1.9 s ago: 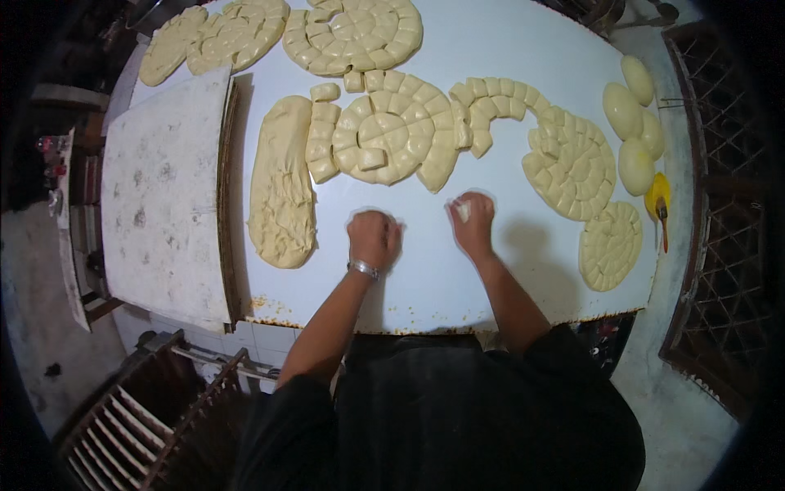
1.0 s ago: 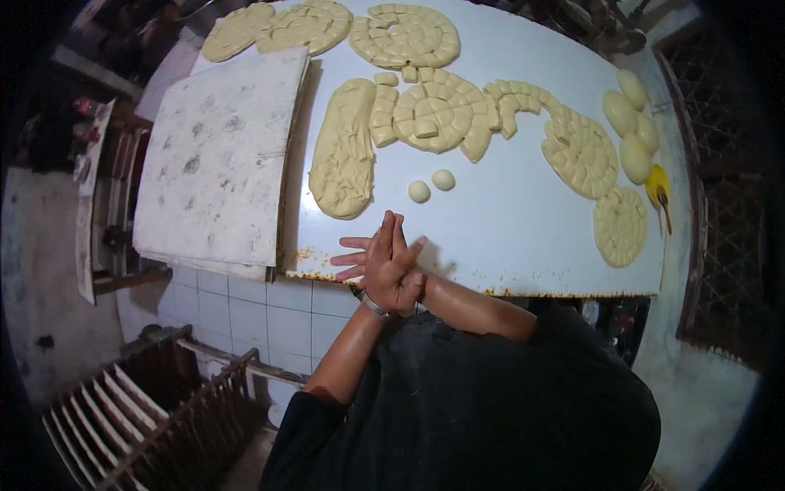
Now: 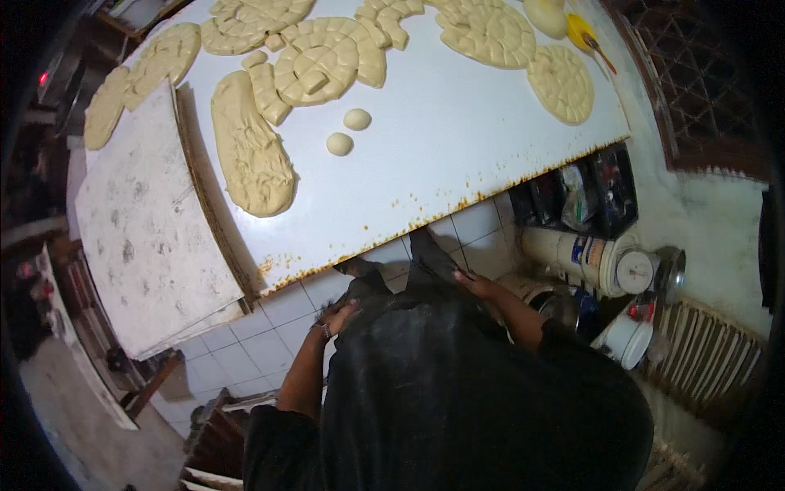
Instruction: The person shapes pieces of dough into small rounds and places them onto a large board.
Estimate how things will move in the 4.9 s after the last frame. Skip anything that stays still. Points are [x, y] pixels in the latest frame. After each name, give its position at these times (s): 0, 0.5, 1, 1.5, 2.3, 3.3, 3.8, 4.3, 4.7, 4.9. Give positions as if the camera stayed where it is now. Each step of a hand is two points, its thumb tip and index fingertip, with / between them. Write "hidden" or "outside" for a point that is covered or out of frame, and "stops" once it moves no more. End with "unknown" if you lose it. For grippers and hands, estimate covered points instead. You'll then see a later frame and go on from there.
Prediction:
strip of cut dough pieces: [386, 12] [386, 12] [386, 12] [424, 23] [486, 103] [468, 112] stops
small dough ball: hidden hidden hidden hidden hidden [403, 159] [354, 227] hidden hidden hidden
small dough ball: hidden hidden hidden hidden hidden hidden [413, 218] [402, 171] [400, 158] [399, 154]
left hand: [359, 305]/[354, 299] [389, 295]/[388, 285] [428, 56]/[414, 40] [415, 23]/[392, 16] [460, 78]/[454, 52] [418, 161]/[408, 166] [347, 231]/[332, 226] [361, 212]/[350, 208] [371, 217]/[360, 221] [353, 204]/[343, 209]
right hand: [458, 293]/[461, 290] [504, 220]/[493, 246] [461, 9]/[464, 2] [422, 19]/[429, 7] [483, 119]/[484, 95] [494, 104]/[497, 92] [420, 214]/[411, 205] [386, 190]/[390, 179] [398, 196]/[398, 183] [387, 176]/[392, 163]

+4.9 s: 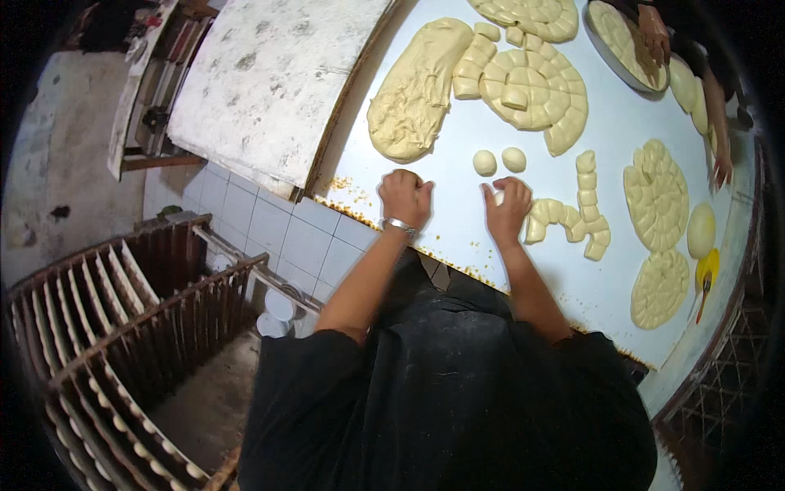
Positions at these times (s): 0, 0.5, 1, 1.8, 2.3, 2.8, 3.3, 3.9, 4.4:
small dough ball: [485, 162] [485, 162] [485, 162] [493, 183] [497, 195] [466, 187] [454, 184] stops
small dough ball: [498, 196] [517, 221] [466, 201] [429, 187] stops
small dough ball: hidden hidden hidden hidden hidden hidden [499, 249] [551, 289] [583, 274]
left hand: [429, 203]/[418, 199] [419, 208]/[410, 202] [404, 217]/[404, 213] [405, 220]/[398, 213] [386, 180]/[378, 180] [379, 211]/[378, 203] [501, 223]/[508, 192] [496, 267]/[505, 257] [506, 249]/[501, 237]
right hand: [474, 205]/[487, 199] [500, 213]/[507, 205] [440, 201]/[457, 178] [450, 235]/[459, 228] [480, 196]/[485, 186] [458, 198]/[478, 182] [493, 249]/[504, 241] [536, 292]/[545, 283] [568, 266]/[576, 268]

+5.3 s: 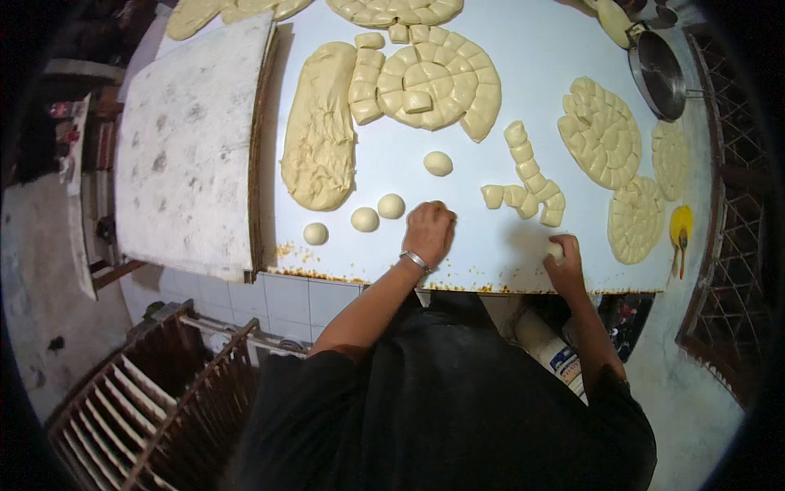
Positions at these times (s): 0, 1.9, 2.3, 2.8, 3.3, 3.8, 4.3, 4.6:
small dough ball: [554, 250] [413, 204] stops
small dough ball: hidden hidden [548, 253] [541, 257] [535, 261] [528, 265] [553, 229] [571, 227]
left hand: [449, 234]/[448, 226] [460, 271]/[450, 253] [453, 258]/[447, 243] [474, 255]/[471, 243] [317, 105]/[308, 109] [445, 263]/[432, 256] [419, 251]/[406, 253] [402, 252]/[392, 254]
right hand: [544, 258]/[548, 241] [527, 269]/[534, 259] [539, 252]/[547, 246] [404, 173]/[407, 158] [415, 204]/[418, 183] [521, 264]/[528, 256] [544, 224]/[552, 221] [562, 222]/[570, 212]

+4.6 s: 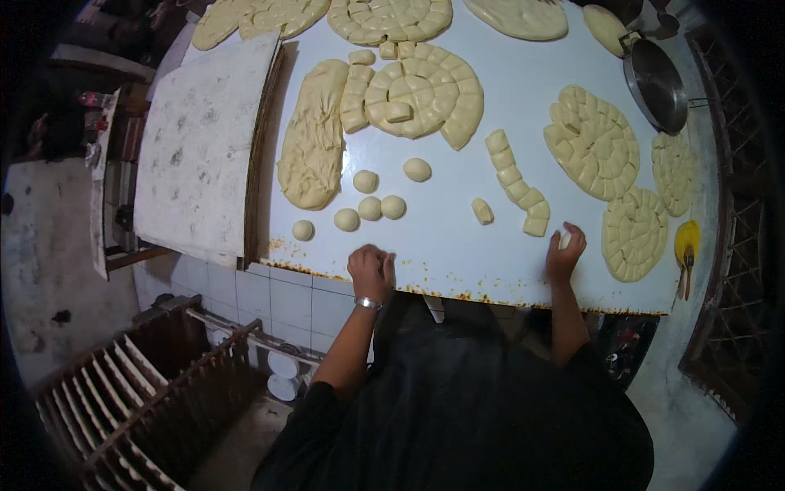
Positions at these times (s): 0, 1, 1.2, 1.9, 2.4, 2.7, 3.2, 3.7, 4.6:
small dough ball: [417, 169] [417, 169] [417, 169] [417, 169] [417, 169] [431, 180] hidden hidden [398, 181]
small dough ball: [564, 241] [418, 207] stops
small dough ball: [482, 211] [481, 227] [481, 230] [474, 191] [388, 178] [382, 177] stops
left hand: [387, 255]/[378, 257] [417, 256]/[407, 250] [382, 258]/[372, 258] [357, 237]/[348, 243] [351, 277]/[351, 271] [360, 261]/[358, 245] [383, 201]/[370, 184] [451, 246]/[435, 244] [408, 266]/[411, 258]
right hand: [555, 235]/[564, 224] [446, 248]/[455, 235] [464, 247]/[467, 236] [461, 190]/[468, 178] [394, 199]/[398, 173] [428, 190]/[422, 169] [447, 271]/[452, 256] [456, 196]/[460, 193] [438, 225]/[453, 208]

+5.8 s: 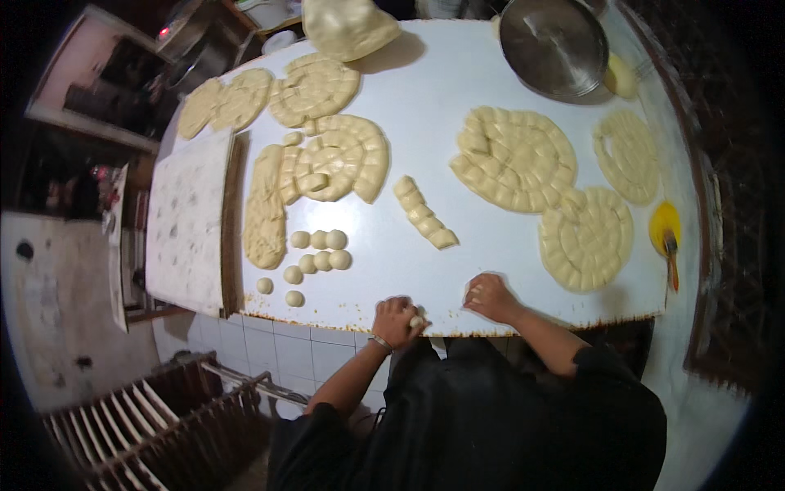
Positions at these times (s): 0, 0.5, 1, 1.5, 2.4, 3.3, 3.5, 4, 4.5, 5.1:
strip of cut dough pieces: [422, 214] [422, 214] [422, 214] [422, 214] [422, 214] [422, 214] [422, 214] [422, 214] [409, 215] [397, 191]
small dough ball: hidden [475, 246] [491, 265] [307, 289] stops
small dough ball: [417, 320] [405, 319] [391, 318] [378, 316] hidden hidden hidden [286, 338] [269, 306] [269, 306]
small dough ball: hidden hidden hidden hidden [460, 267] [482, 216] [487, 245] [326, 285] stops
left hand: [420, 325]/[410, 311] [427, 281]/[416, 281] [375, 290]/[368, 292] [384, 326]/[384, 321] [428, 278]/[414, 282] [358, 289]/[351, 294] [380, 311]/[372, 311] [300, 331]/[296, 326] [373, 288]/[359, 273] [405, 300]/[395, 288]
right hand: [463, 313]/[464, 301] [458, 249]/[464, 239] [481, 275]/[476, 259] [383, 300]/[385, 288] [446, 269]/[451, 259] [473, 228]/[475, 219] [492, 253]/[484, 238] [376, 314]/[381, 295] [416, 254]/[431, 231] [450, 264]/[454, 252]

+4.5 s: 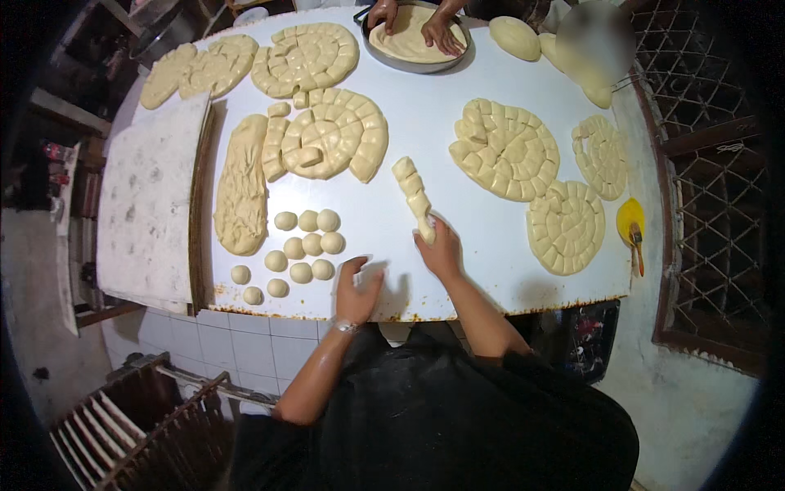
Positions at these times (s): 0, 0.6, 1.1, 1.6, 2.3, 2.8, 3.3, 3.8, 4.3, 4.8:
strip of cut dough pieces: [415, 196] [405, 170] stops
small dough ball: hidden [406, 272] [384, 269] hidden hidden hidden hidden hidden hidden [299, 298]
small dough ball: hidden [457, 244] [516, 197] hidden hidden hidden hidden [473, 189] [379, 252] [356, 262]
left hand: [375, 271]/[358, 255] [402, 285]/[391, 272] [391, 261]/[392, 263] [427, 288]/[418, 280] [383, 283]/[387, 273] [337, 226]/[326, 230] [432, 273]/[418, 270] [385, 259]/[379, 263] [382, 317]/[380, 310] [335, 306]/[319, 292]
right hand: [412, 238]/[428, 215] [446, 248]/[450, 236] [471, 198]/[470, 183] [445, 256]/[447, 246] [258, 198]/[257, 188] [457, 253]/[461, 242] [431, 242]/[435, 232] [457, 193]/[460, 184] [364, 265]/[367, 237] [410, 218]/[411, 204]

